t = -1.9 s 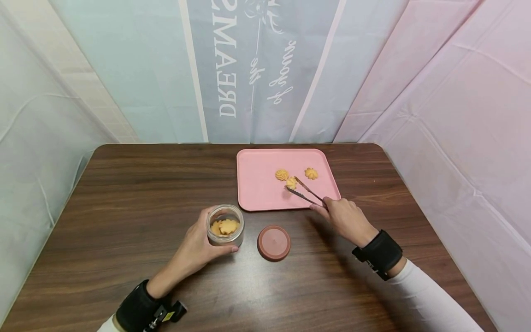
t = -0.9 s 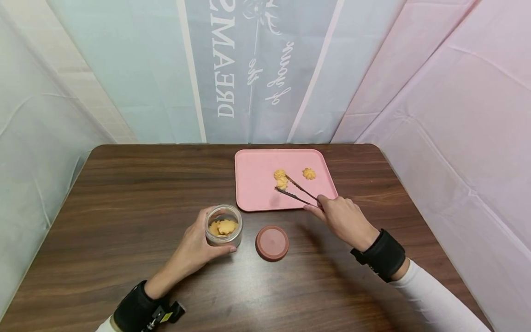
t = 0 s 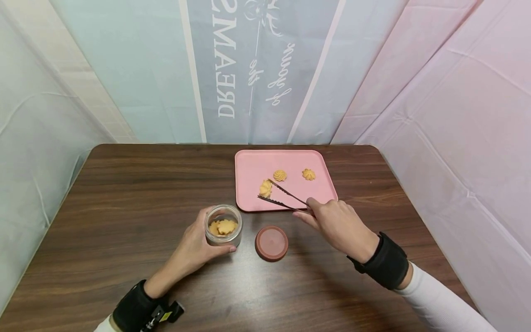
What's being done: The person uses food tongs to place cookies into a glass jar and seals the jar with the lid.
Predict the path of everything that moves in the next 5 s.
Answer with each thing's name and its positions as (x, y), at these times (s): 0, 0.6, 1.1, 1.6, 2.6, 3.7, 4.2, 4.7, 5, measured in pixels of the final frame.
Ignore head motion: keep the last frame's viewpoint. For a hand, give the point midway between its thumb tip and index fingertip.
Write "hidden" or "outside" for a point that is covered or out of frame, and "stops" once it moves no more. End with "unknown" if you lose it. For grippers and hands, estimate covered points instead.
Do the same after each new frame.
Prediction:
metal food tongs: (292, 201) (279, 209) (266, 218) (260, 222) (263, 222) (279, 200) (288, 191) (297, 184) (300, 185)
yellow flower-shaped cookie: (265, 189) (249, 197) (234, 208) (227, 213) (225, 226) stops
right hand: (311, 219) (298, 225) (286, 233) (279, 235) (281, 234) (295, 215) (304, 205) (311, 199) (313, 197)

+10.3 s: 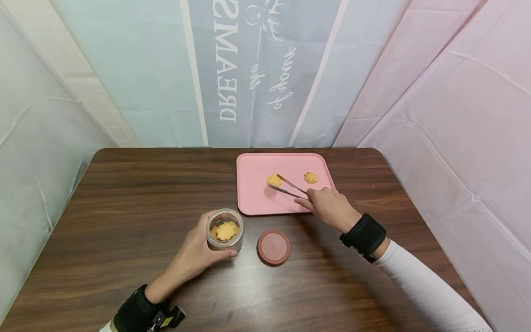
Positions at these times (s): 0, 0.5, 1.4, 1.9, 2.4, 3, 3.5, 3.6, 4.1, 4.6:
metal food tongs: (297, 192) (294, 195) (286, 201) (278, 210) (266, 222) (262, 227) (262, 229) (264, 227) (269, 219) (279, 214)
yellow flower-shaped cookie: (275, 182) (270, 184) (257, 191) (248, 200) (234, 214) (228, 221) (228, 229) stops
right hand: (310, 204) (307, 208) (302, 217) (296, 227) (287, 237) (280, 241) (281, 241) (282, 240) (290, 235) (297, 230)

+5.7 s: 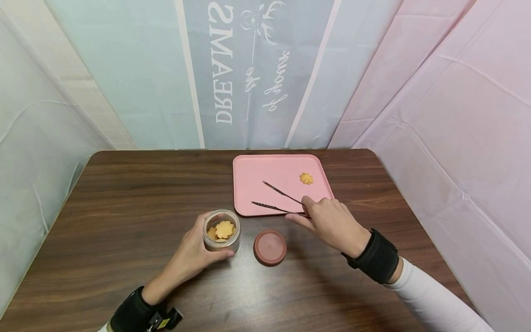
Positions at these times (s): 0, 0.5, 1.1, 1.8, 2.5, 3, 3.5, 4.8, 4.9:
metal food tongs: (289, 204) (294, 201) (301, 198) (309, 195) (316, 193) (320, 192) (323, 191) (328, 191) (328, 190)
right hand: (304, 220) (309, 217) (316, 214) (323, 211) (328, 207) (332, 205) (335, 203) stops

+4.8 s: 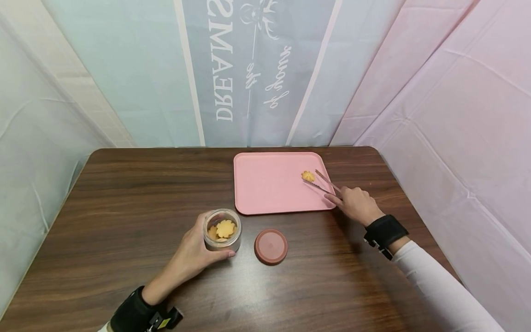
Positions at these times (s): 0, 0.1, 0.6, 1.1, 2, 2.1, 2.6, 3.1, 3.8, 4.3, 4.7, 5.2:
metal food tongs: (330, 189) (330, 189) (329, 189) (327, 188) (326, 188) (327, 188) (328, 188) (329, 188) (326, 187) (321, 188) (316, 189) (308, 192)
yellow flower-shaped cookie: (308, 176) (308, 176) (308, 176) (308, 176) (308, 176) (308, 175) (310, 175) (310, 174) (304, 174) (298, 175) (292, 176) (282, 180)
right hand: (341, 200) (341, 201) (340, 203) (338, 201) (337, 199) (337, 200) (338, 200) (340, 200) (337, 200) (334, 203) (331, 204) (325, 209)

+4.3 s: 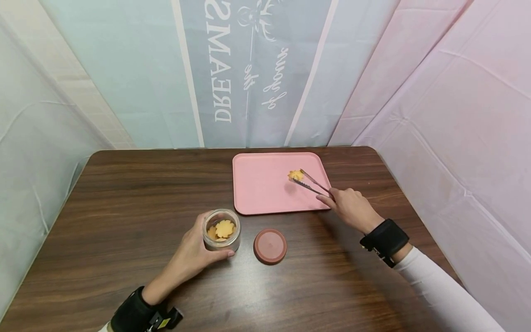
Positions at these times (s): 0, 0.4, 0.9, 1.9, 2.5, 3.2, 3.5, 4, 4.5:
metal food tongs: (319, 188) (314, 189) (306, 192) (288, 205) (291, 204) (292, 199) (290, 198) (288, 198) (286, 197)
yellow flower-shaped cookie: (296, 175) (290, 176) (280, 180) (258, 197) (263, 188) stops
right hand: (332, 203) (329, 203) (323, 208) (309, 223) (307, 219) (304, 211) (303, 209) (299, 208) (297, 208)

